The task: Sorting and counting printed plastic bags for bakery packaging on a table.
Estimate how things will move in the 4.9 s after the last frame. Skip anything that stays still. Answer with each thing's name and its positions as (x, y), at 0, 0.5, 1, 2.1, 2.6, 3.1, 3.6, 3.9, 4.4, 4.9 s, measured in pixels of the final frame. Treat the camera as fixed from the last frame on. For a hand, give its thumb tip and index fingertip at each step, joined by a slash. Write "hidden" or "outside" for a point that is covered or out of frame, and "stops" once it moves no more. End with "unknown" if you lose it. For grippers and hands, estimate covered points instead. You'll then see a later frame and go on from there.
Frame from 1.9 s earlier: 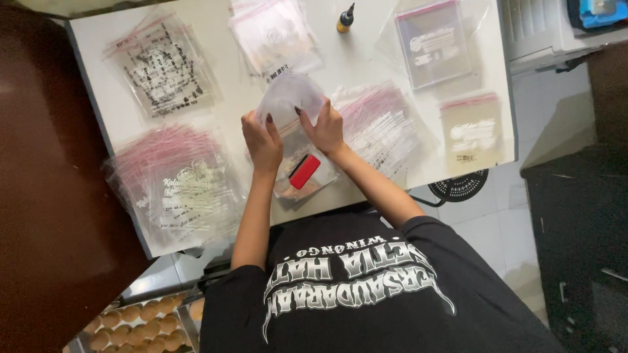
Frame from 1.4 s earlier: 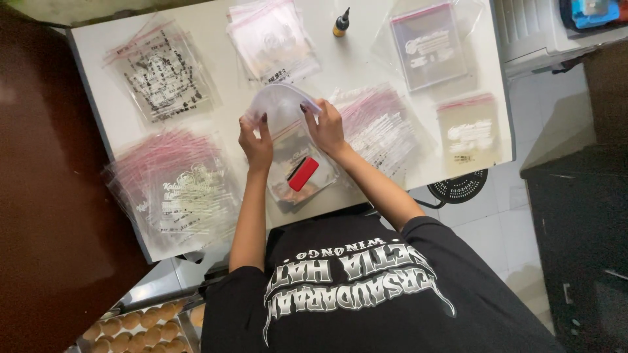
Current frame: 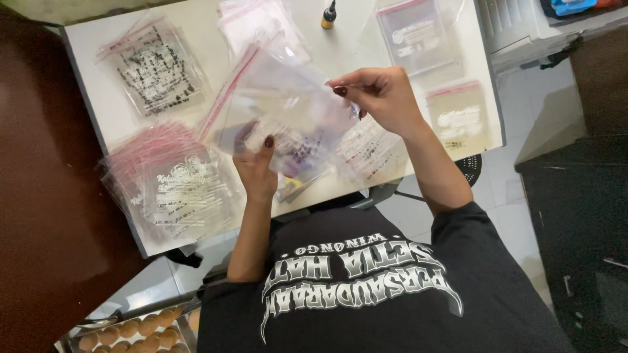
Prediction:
stack of clear printed bags with pink strips: (280, 110) (278, 123) (281, 113) (301, 155) (289, 115) (255, 47) (250, 75) (249, 66) (253, 81) (250, 70)
left hand: (271, 142)/(253, 125) (272, 141)/(256, 121) (280, 136)/(269, 118) (276, 152)/(272, 132) (273, 127)/(269, 112) (241, 74)/(232, 71) (234, 93)/(222, 92) (235, 91)/(227, 86) (237, 95)/(215, 89) (227, 90)/(227, 91)
right hand: (344, 91)/(333, 86) (352, 77)/(336, 68) (386, 39)/(373, 34) (352, 129)/(316, 144) (323, 115)/(322, 102) (282, 67)/(288, 58) (272, 79)/(287, 55) (267, 79)/(275, 58) (269, 78)/(283, 56) (294, 68)/(291, 63)

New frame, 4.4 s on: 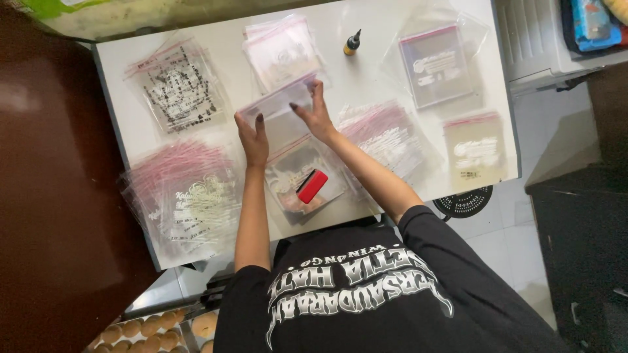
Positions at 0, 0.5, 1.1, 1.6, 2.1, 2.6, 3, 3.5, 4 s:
stack of clear printed bags with pink strips: (280, 104) (280, 95) (474, 158) (510, 164) (508, 159) (484, 159) stops
stack of clear printed bags with pink strips: (386, 147) (386, 147) (386, 147) (386, 147) (386, 147) (370, 168) (368, 162) (388, 161) (396, 153)
left hand: (260, 115)/(238, 109) (253, 112)/(252, 112) (414, 158)/(413, 150) (450, 166)/(446, 160) (448, 166)/(445, 156) (358, 184)/(339, 173) (361, 181)/(341, 170) (354, 169)/(342, 158) (362, 158)/(367, 158)
right hand: (292, 101)/(307, 81) (318, 93)/(315, 88) (493, 157)/(494, 151) (509, 166)/(508, 160) (502, 163)/(512, 149) (384, 161)/(397, 144) (384, 156)/(395, 134) (422, 153)/(420, 144) (419, 159)/(416, 149)

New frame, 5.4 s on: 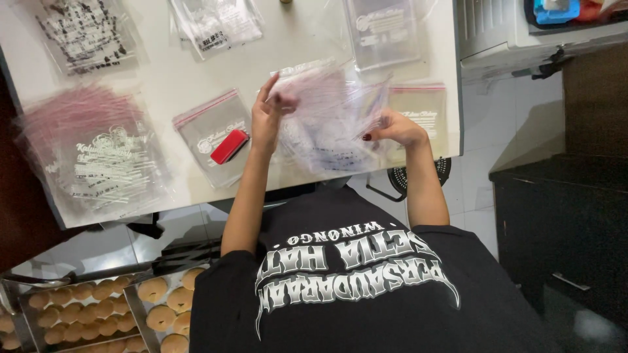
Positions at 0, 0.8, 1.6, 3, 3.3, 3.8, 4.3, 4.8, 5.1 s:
stack of clear printed bags with pink strips: (332, 123) (334, 126) (353, 119) (239, 77) (235, 75) (230, 58) (244, 61) (244, 75) (238, 67)
left hand: (286, 100)/(281, 78) (298, 129)/(305, 125) (329, 132)/(320, 104) (228, 85)/(213, 61) (213, 73)/(198, 58) (223, 80)/(201, 59) (222, 87)/(196, 73) (217, 86)/(205, 80) (217, 82)/(195, 66)
right hand: (370, 138)/(364, 132) (359, 134)/(356, 122) (368, 128)/(373, 107) (261, 68)/(247, 42) (258, 63)/(261, 39) (261, 65)/(252, 46) (265, 81)/(269, 64) (270, 71)/(270, 59) (265, 72)/(269, 47)

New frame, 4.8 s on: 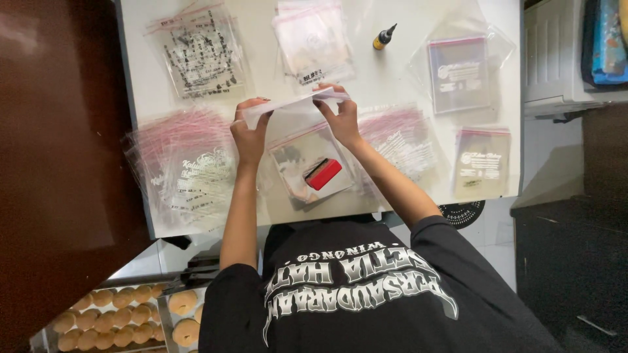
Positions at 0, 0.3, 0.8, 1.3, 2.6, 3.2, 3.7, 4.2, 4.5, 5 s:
stack of clear printed bags with pink strips: (294, 102) (291, 95) (276, 92) (284, 89) (280, 81) (291, 103) (293, 100) (290, 100) (287, 98) (289, 87)
single clear printed bag with pink strip: hidden hidden hidden hidden hidden (277, 55) (296, 65) (284, 54) (284, 54) (148, 112)
left hand: (270, 109)/(261, 103) (272, 107)/(255, 91) (262, 107)/(256, 109) (266, 105)/(256, 92) (258, 104)/(255, 89) (233, 62)/(246, 52) (260, 75)/(260, 64) (244, 65)/(242, 56) (242, 65)/(242, 54) (112, 125)/(99, 109)
right hand: (317, 101)/(320, 91) (313, 101)/(320, 80) (289, 84)/(285, 72) (301, 64)/(301, 57) (304, 83)/(318, 50) (315, 90)/(311, 89) (312, 104)/(311, 102) (308, 92)/(304, 88) (302, 87)/(298, 85) (309, 78)/(303, 69)

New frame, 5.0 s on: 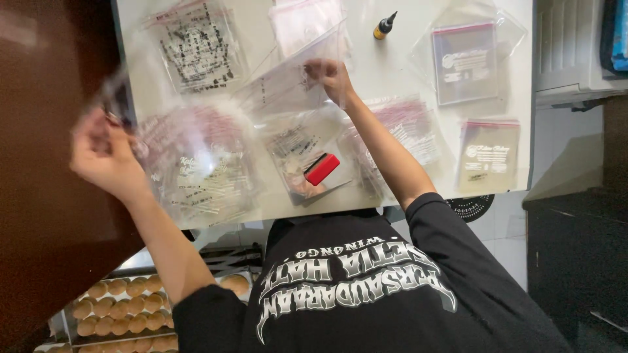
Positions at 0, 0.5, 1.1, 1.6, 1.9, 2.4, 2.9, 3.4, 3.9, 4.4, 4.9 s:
stack of clear printed bags with pink strips: (292, 83) (294, 82) (301, 66) (285, 87) (295, 89) (299, 96) (301, 88) (302, 76) (304, 93) (300, 86) (302, 88)
single clear printed bag with pink strip: (147, 113) (191, 170) stops
left hand: (116, 125)/(102, 110) (262, 128)/(230, 108) (263, 63)/(266, 43) (189, 33)/(180, 5) (261, 107)/(256, 84) (272, 103)/(260, 81) (286, 103)/(284, 94) (286, 98)/(277, 86) (284, 96)/(273, 88) (282, 96)/(270, 85) (283, 100)/(274, 91)
right hand: (313, 74)/(306, 65) (316, 69)/(309, 65) (310, 68)/(306, 67) (309, 64)/(305, 60) (313, 58)/(308, 58) (309, 80)/(303, 57) (338, 69)/(329, 56) (328, 84)/(330, 73) (326, 89)/(329, 80) (321, 95)/(332, 74) (324, 92)/(323, 86)

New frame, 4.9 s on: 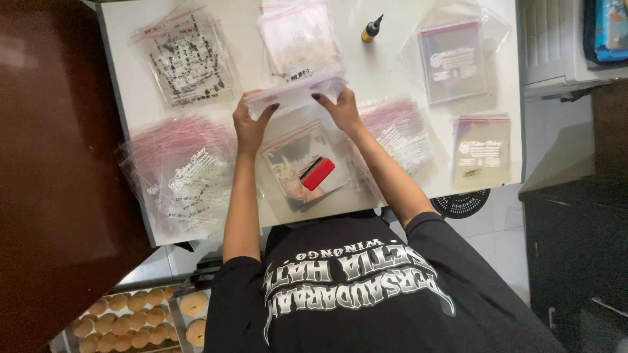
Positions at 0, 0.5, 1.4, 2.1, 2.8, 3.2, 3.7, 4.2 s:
stack of clear printed bags with pink strips: (294, 92) (300, 94) (289, 99) (288, 102) (294, 94) (288, 96) (292, 101) (369, 146)
left hand: (276, 104)/(267, 97) (287, 113)/(275, 106) (278, 113)/(265, 99) (276, 109)/(271, 106) (274, 111)/(269, 101) (277, 112)/(268, 104) (275, 111)/(270, 98) (345, 155)/(325, 118)
right hand: (316, 95)/(315, 89) (302, 108)/(307, 96) (297, 109)/(312, 85) (295, 105)/(317, 70) (339, 96)/(357, 49) (338, 79)/(313, 61) (326, 88)/(328, 74) (398, 146)/(400, 122)

